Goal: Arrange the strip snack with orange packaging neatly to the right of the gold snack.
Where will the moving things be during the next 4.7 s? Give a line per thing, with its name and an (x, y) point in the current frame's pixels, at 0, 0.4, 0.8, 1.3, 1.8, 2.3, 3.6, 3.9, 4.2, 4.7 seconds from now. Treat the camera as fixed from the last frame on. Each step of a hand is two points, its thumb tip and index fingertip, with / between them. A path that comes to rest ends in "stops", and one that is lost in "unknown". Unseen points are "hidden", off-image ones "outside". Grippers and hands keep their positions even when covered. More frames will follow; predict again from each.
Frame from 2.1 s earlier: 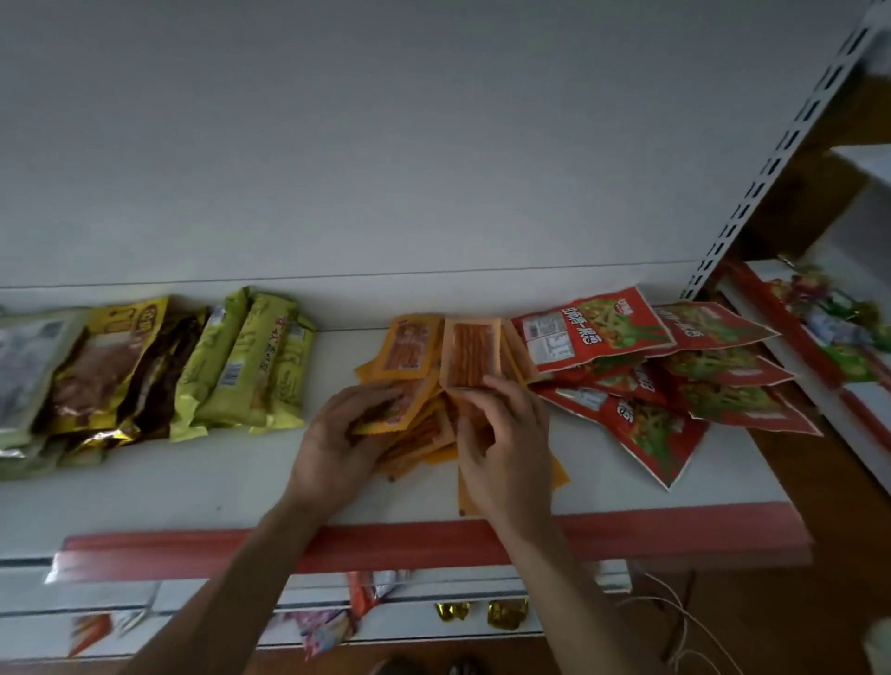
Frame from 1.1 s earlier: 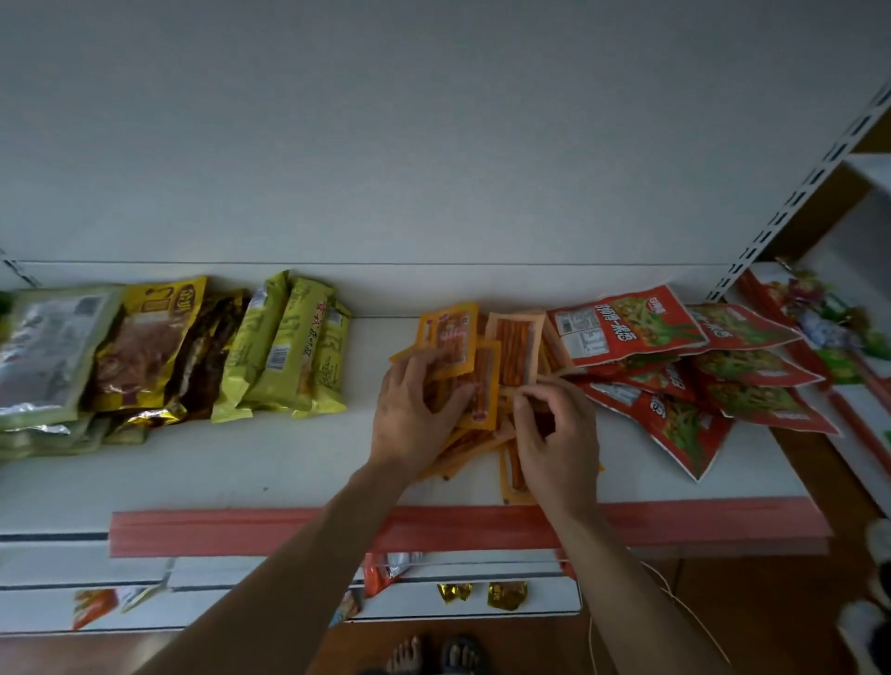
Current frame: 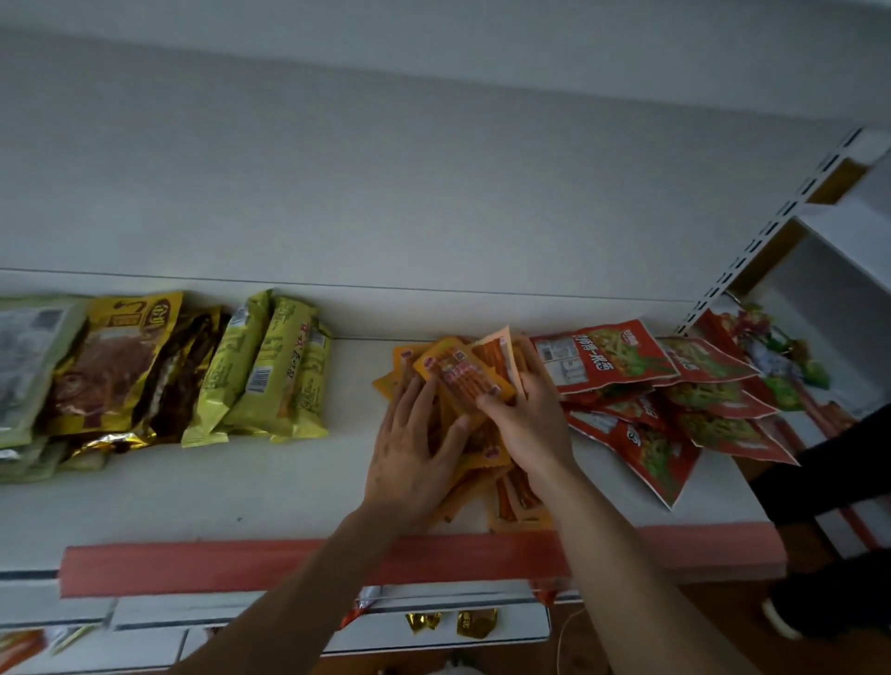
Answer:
stack of orange strip snack packets: (473, 370) (474, 331) (514, 325) (372, 354) (388, 370) (434, 366) (435, 376) (414, 349) (366, 346) (358, 367)
left hand: (468, 415)/(434, 368) (475, 344)/(468, 347) (414, 337)/(429, 337) (369, 346)/(372, 342) (403, 379)/(420, 367) (432, 374)/(446, 355) (419, 385)/(421, 371) (409, 442)/(390, 399) (413, 458)/(407, 425) (406, 455)/(405, 422)
right hand: (477, 389)/(481, 378) (491, 356)/(490, 351) (510, 342)/(505, 341) (431, 434)/(460, 383) (479, 359)/(486, 340) (463, 336)/(460, 320) (428, 385)/(433, 371) (405, 347)/(420, 348) (352, 341)/(370, 342) (357, 366)/(368, 351)

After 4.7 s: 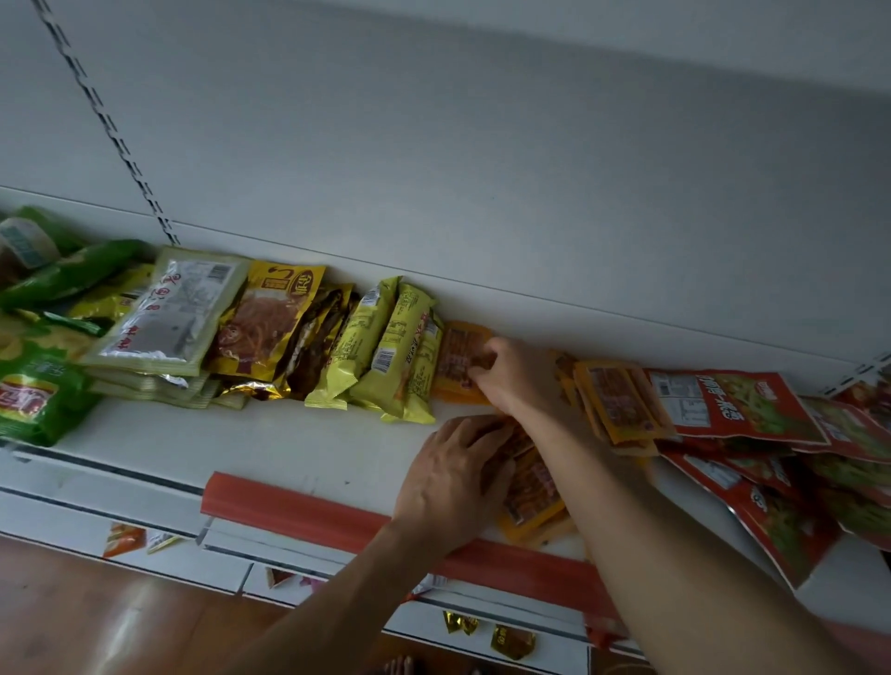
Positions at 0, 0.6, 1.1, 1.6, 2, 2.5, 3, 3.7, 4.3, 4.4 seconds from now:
stack of orange strip snack packets: hidden (519, 430) (531, 434) (537, 419) (627, 413) (581, 412) (523, 455) (456, 463) (423, 456) (421, 456)
left hand: (508, 459)/(509, 426) (508, 451)/(505, 403) (529, 450)/(520, 425) (537, 436)/(531, 428) (591, 388)/(599, 384) (554, 407)/(553, 395) (497, 474)/(513, 446) (446, 488)/(438, 417) (430, 486)/(443, 438) (432, 486)/(443, 440)
right hand: (467, 362)/(477, 348) (564, 409)/(595, 368) (629, 398)/(624, 374) (694, 398)/(679, 399) (651, 413)/(640, 398) (582, 408)/(570, 383) (518, 462)/(531, 425) (465, 440)/(496, 412) (452, 429)/(481, 403) (450, 430)/(480, 404)

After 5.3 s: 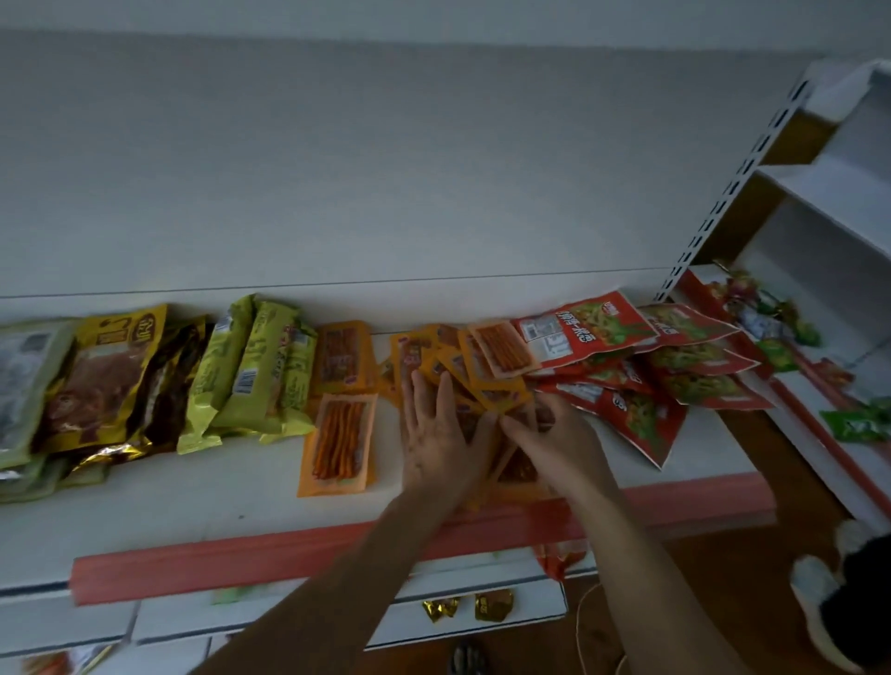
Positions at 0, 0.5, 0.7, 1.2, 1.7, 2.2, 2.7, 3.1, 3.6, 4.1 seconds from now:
stack of orange strip snack packets: (487, 365) (487, 365) (487, 365) (479, 342) (503, 321) (535, 299) (477, 290) (464, 296) (459, 297) (458, 312)
left hand: (490, 405)/(439, 364) (469, 367)/(422, 340) (462, 364)/(426, 339) (441, 360)/(417, 332) (463, 343)/(473, 348) (457, 302)/(457, 285) (457, 254)/(500, 280) (463, 302)/(481, 290) (471, 306)/(473, 283) (447, 293)/(454, 282)
right hand: (500, 413)/(514, 398) (493, 392)/(518, 365) (501, 389)/(525, 356) (470, 364)/(480, 349) (508, 335)/(494, 336) (556, 311)/(538, 319) (483, 322)/(480, 285) (491, 292)/(485, 278) (490, 299)/(481, 277) (466, 324)/(470, 298)

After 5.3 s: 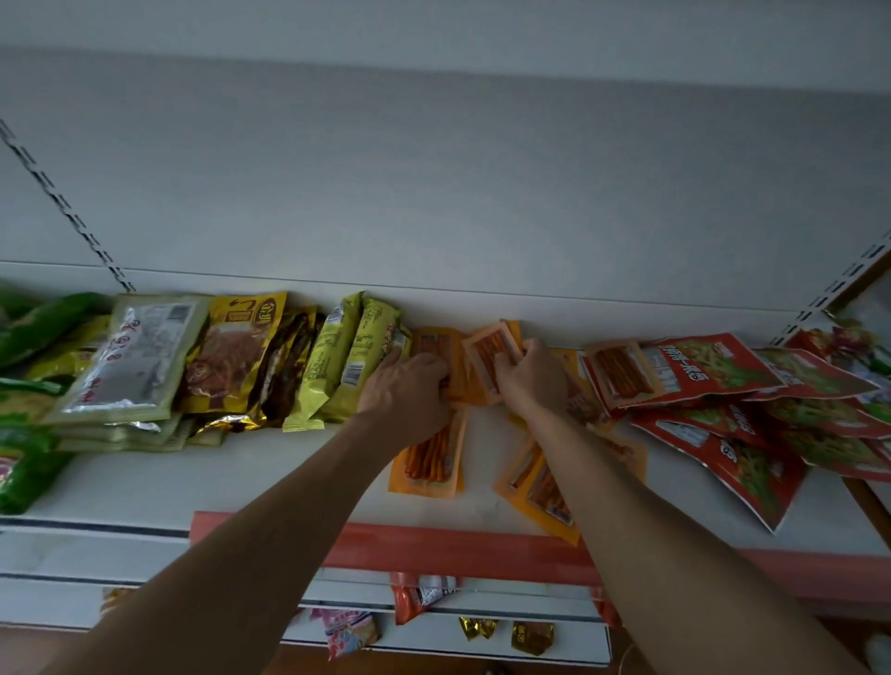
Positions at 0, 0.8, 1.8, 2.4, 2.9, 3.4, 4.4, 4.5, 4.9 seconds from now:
orange strip snack packet: (550, 497) (550, 497) (489, 432) (504, 446) (505, 441) (505, 441) hidden hidden hidden
bunch of orange strip snack packets: hidden hidden (558, 461) (558, 461) (558, 461) (560, 467) (527, 432) (504, 435) (426, 439)
pale orange strip snack packet: hidden hidden (614, 471) (614, 471) (619, 481) (598, 448) (594, 425) (571, 424) (471, 406)
left hand: (448, 386)/(455, 367) (453, 380)/(452, 362) (454, 499)/(448, 432) (487, 506)/(488, 458) (533, 510)/(542, 462) (537, 509)/(547, 458) (554, 431)/(564, 419) (521, 436)/(532, 419) (473, 469)/(495, 448)
right hand: (498, 349)/(513, 352) (506, 365)/(514, 357) (466, 474)/(465, 431) (528, 484)/(530, 435) (602, 478)/(623, 452) (561, 453)/(591, 434) (551, 423)/(556, 381) (528, 423)/(538, 385) (486, 393)/(467, 375)

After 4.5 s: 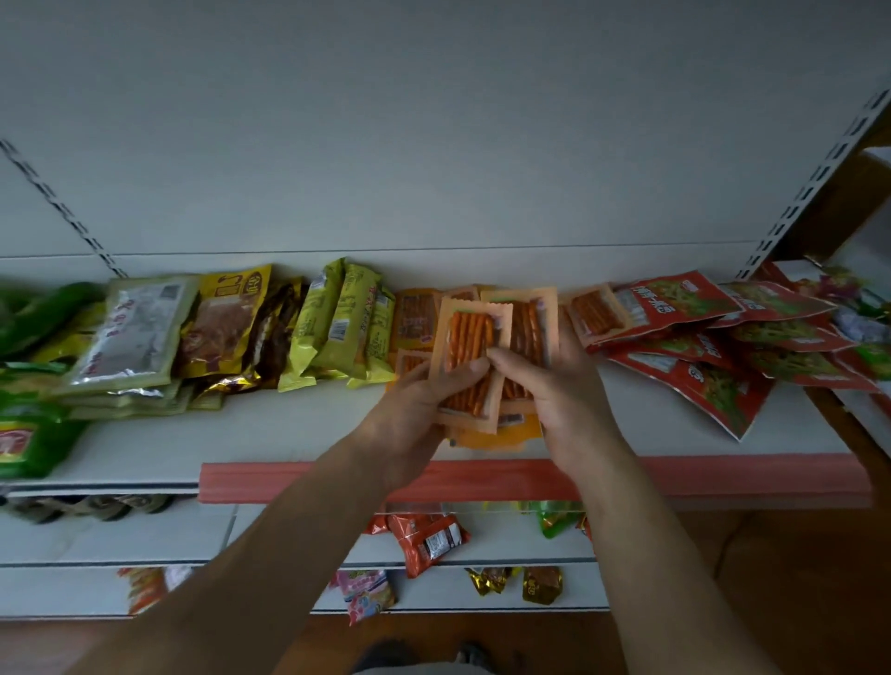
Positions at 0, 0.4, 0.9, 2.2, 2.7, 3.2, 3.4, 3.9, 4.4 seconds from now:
bunch of orange strip snack packets: (471, 362) (398, 368) (325, 376) (402, 367) (359, 361) (388, 356) (420, 346) (423, 334) (394, 310)
pale orange strip snack packet: (526, 341) (433, 329) (460, 396) (463, 416) hidden hidden hidden hidden hidden
left hand: (485, 359)/(497, 348) (440, 386)/(463, 373) (351, 384)/(375, 377) (418, 360)/(433, 341) (366, 355)/(364, 332) (398, 351)/(399, 332) (448, 348)/(446, 331) (429, 329)/(433, 316) (398, 304)/(405, 295)
right hand: (490, 348)/(499, 315) (449, 321)/(432, 308) (475, 368)/(481, 377) (447, 336)/(449, 343) (417, 362)/(435, 363) (446, 329)/(446, 357) (443, 327)/(442, 338) (476, 327)/(492, 330) (468, 292)/(481, 288)

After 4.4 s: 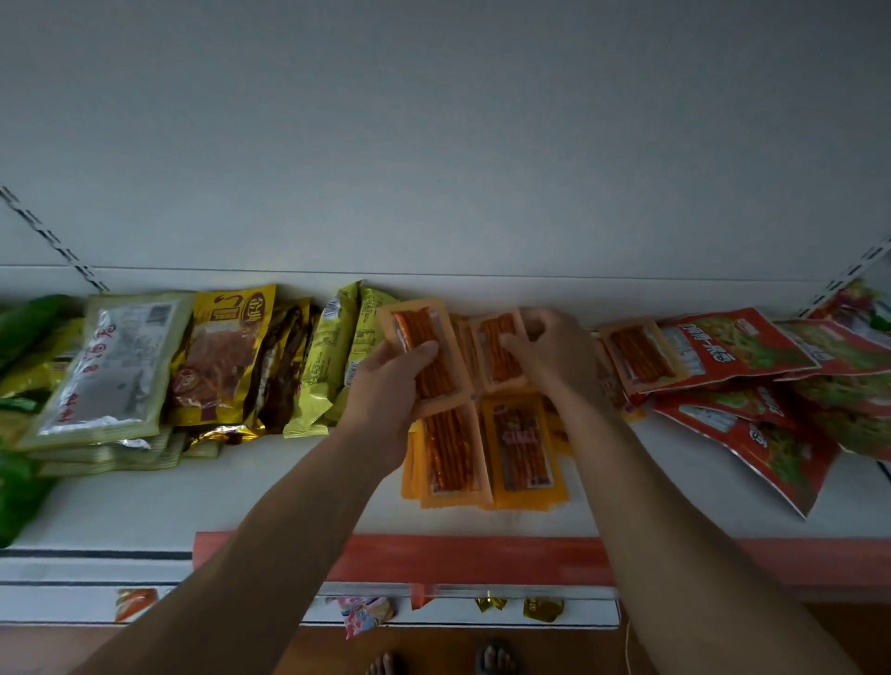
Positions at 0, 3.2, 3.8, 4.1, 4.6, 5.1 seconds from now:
bunch of orange strip snack packets: hidden (622, 392) (618, 335) (565, 365) (525, 377) (425, 395)
orange strip snack packets: (642, 355) (669, 360) (751, 333) (750, 352) (639, 367) (531, 375)
left hand: (431, 349)/(438, 336) (620, 426)/(633, 374) (627, 381)/(607, 302) (577, 407)/(551, 337) (559, 377)/(553, 362) (465, 390)/(495, 363)
right hand: (506, 328)/(519, 321) (659, 382)/(660, 374) (752, 349)/(721, 329) (756, 367)/(731, 340) (645, 382)/(617, 351) (536, 382)/(525, 370)

